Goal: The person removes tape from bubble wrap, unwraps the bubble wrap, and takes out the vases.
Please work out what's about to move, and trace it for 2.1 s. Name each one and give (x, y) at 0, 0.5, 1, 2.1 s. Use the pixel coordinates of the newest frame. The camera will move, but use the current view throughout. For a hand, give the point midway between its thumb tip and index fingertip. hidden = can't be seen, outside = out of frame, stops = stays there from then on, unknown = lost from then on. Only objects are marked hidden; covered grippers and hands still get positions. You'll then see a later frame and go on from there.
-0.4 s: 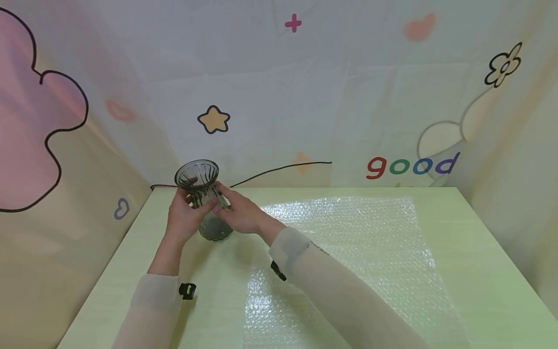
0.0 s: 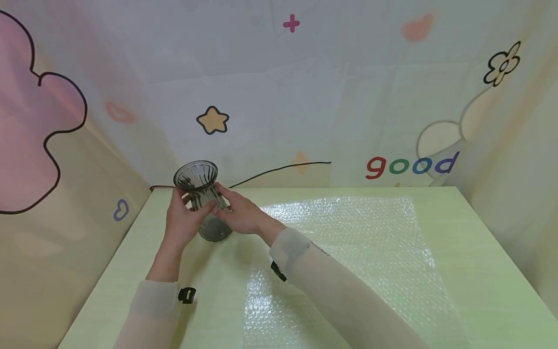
left hand: (210, 189) (206, 199) (215, 208) (257, 206)
right hand: (222, 194) (225, 199) (230, 205) (259, 207)

